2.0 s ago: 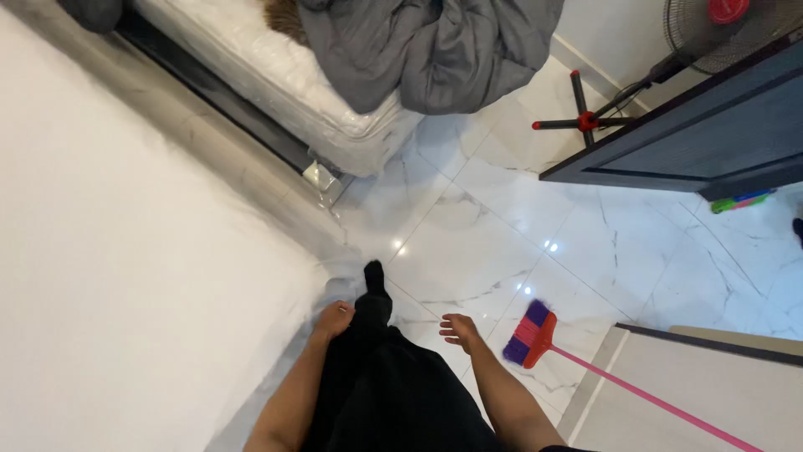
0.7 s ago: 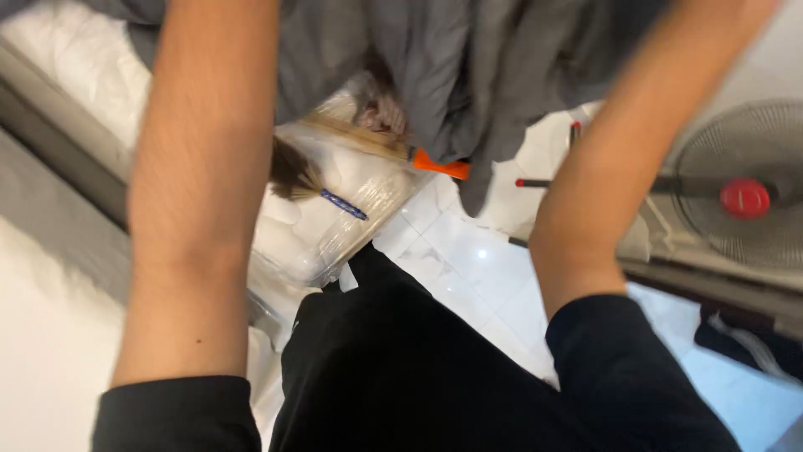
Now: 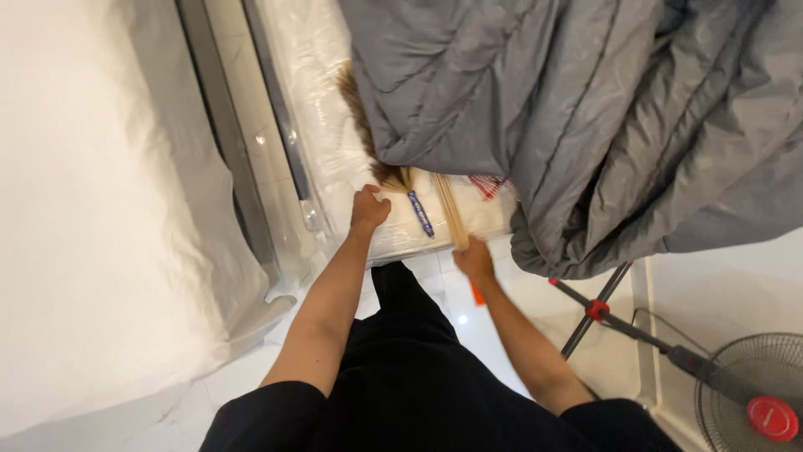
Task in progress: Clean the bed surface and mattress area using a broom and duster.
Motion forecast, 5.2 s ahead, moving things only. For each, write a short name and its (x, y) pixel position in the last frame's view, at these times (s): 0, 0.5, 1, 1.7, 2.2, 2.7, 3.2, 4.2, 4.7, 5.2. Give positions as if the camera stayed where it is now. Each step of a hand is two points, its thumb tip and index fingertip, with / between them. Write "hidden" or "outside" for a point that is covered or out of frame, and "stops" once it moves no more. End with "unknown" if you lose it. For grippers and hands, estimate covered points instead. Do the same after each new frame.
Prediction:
stick broom with orange handle: (450, 211) (439, 315) (322, 287) (90, 257) outside (53, 375) outside outside (80, 395) outside
left hand: (385, 202)/(376, 189) (265, 340)/(272, 332) (178, 397)/(159, 373) outside outside outside outside outside (31, 447)/(52, 412) (104, 404)/(114, 389)
right hand: (455, 249)/(462, 243) (414, 384)/(421, 389) (309, 372)/(317, 372) (106, 330)/(138, 308) outside (59, 440)/(84, 423) outside outside outside outside

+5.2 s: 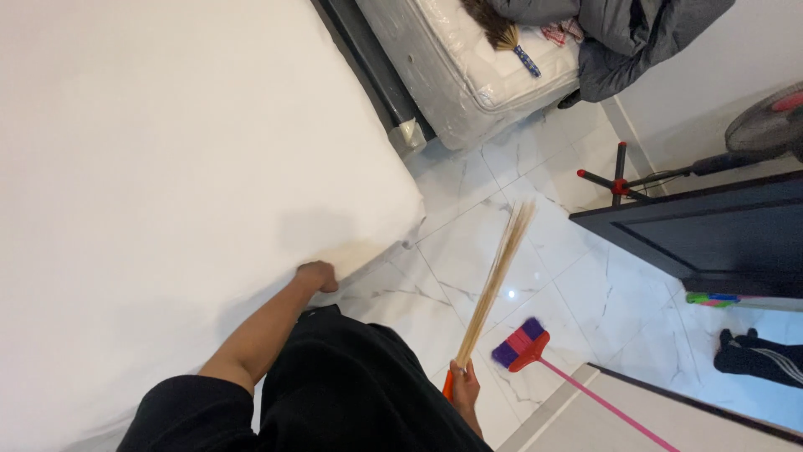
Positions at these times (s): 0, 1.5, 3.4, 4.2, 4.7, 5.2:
stick broom with orange handle: (487, 301) (413, 44) (380, 434) (358, 215) (167, 417) (323, 366)
left hand: (328, 286)/(323, 282) (387, 228)/(371, 246) unknown
right hand: (451, 360)/(459, 354) (458, 121)/(458, 112) (403, 385)/(390, 373) (349, 259)/(358, 272) (248, 422)/(264, 411) (293, 404)/(287, 398)

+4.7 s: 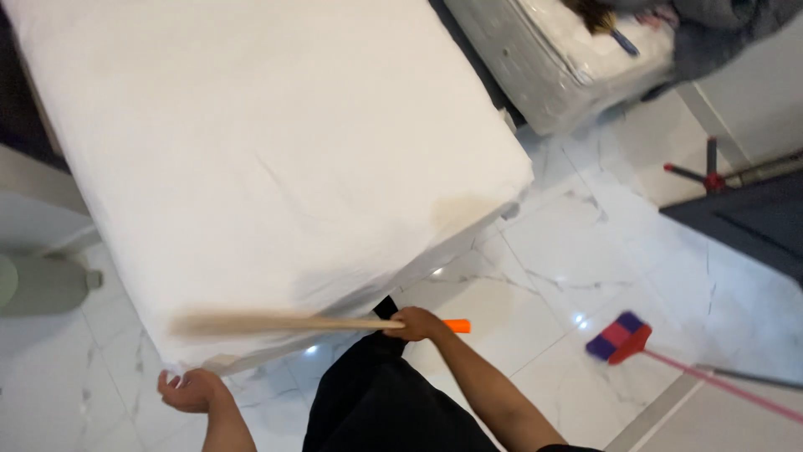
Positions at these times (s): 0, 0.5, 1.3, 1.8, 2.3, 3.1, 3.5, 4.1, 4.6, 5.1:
stick broom with orange handle: (320, 324) (456, 283) (48, 405) (316, 269) (46, 363) (76, 285) (225, 229) (118, 188) (268, 238) (145, 70)
left hand: (194, 374)/(178, 366) (224, 389)/(202, 353) outside (99, 390)/(113, 383) (72, 371)/(87, 369) (89, 270)/(94, 281) (118, 279)/(124, 287) (122, 261)/(152, 248) (69, 166)/(94, 138) (55, 152)/(87, 135)
right hand: (387, 335)/(397, 331) (430, 317)/(419, 318) (119, 427)/(140, 406) (297, 295)/(287, 301) (101, 381)/(131, 377) (86, 346)/(102, 346) (185, 288)/(205, 288) (142, 257)/(154, 251) (230, 244)/(237, 248) (125, 137)/(142, 135)

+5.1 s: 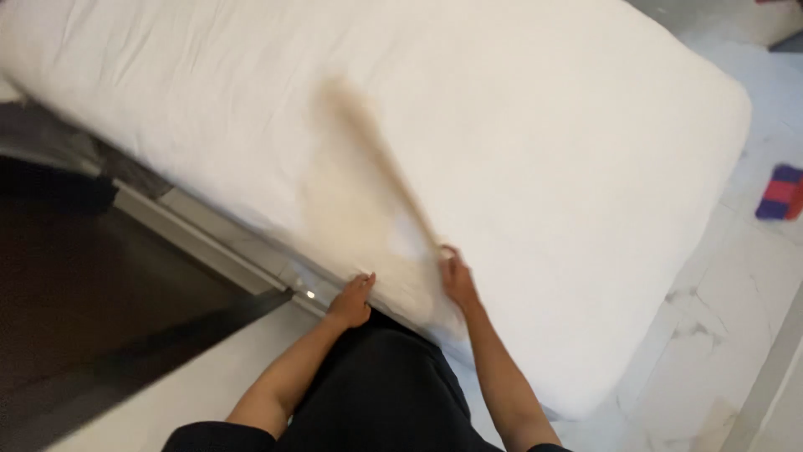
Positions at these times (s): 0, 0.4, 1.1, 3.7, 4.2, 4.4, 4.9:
stick broom with orange handle: (408, 201) (291, 209) (350, 73) (488, 262) (440, 237) (530, 286) outside
left hand: (370, 311)/(376, 281) (339, 312)/(335, 279) (61, 81)/(53, 79) unknown
right hand: (441, 271)/(443, 260) (339, 244)/(340, 239) (335, 123)/(346, 125) (461, 297)/(469, 290) (445, 277)/(439, 279) (527, 327)/(515, 323) (640, 442)/(628, 442)

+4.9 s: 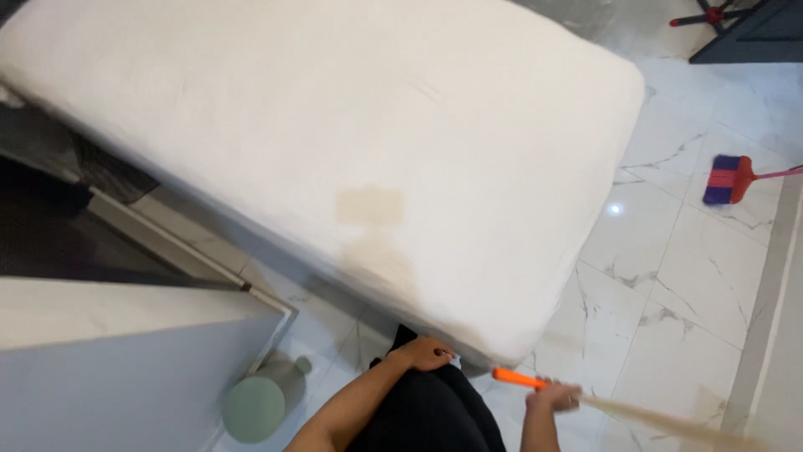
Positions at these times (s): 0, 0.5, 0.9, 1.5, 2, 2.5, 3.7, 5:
stick broom with orange handle: (621, 412) (374, 274) (604, 286) (669, 258) (560, 176) (715, 73) (617, 40) (553, 41)
left hand: (450, 358)/(453, 356) outside/(321, 449) (460, 372)/(441, 349) (530, 315)/(512, 293) (524, 288)/(501, 293) (525, 233)/(510, 259) (599, 56)/(584, 57) (615, 66)/(599, 78)
right hand: (583, 386)/(575, 392) (415, 317)/(419, 312) (602, 330)/(604, 331) (667, 302)/(647, 305) (601, 202)/(597, 202) (694, 93)/(688, 103) (672, 45)/(662, 50) (583, 9)/(576, 18)

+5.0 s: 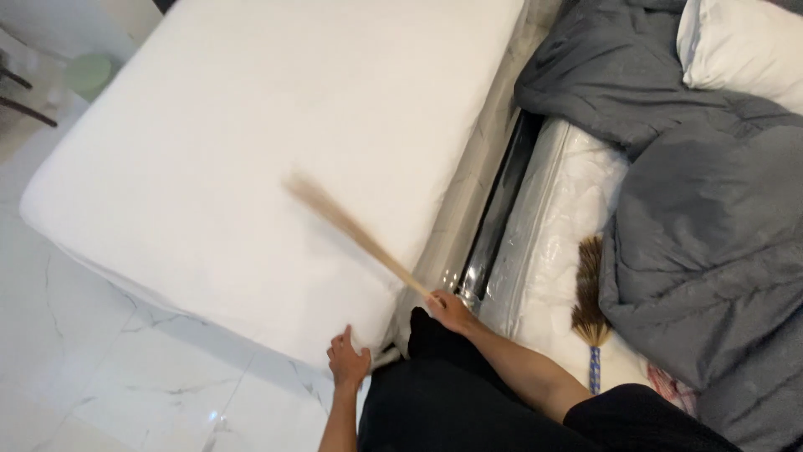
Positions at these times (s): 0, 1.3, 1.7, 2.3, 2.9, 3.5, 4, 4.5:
stick broom with orange handle: (383, 257) (483, 58) (343, 194) (412, 92) (309, 310) (475, 384) outside (780, 415)
right hand: (429, 295)/(430, 295) (495, 89)/(487, 94) (404, 169)/(395, 172) (425, 168)/(429, 165) (350, 324)/(355, 322) outside outside (718, 366)/(743, 376)

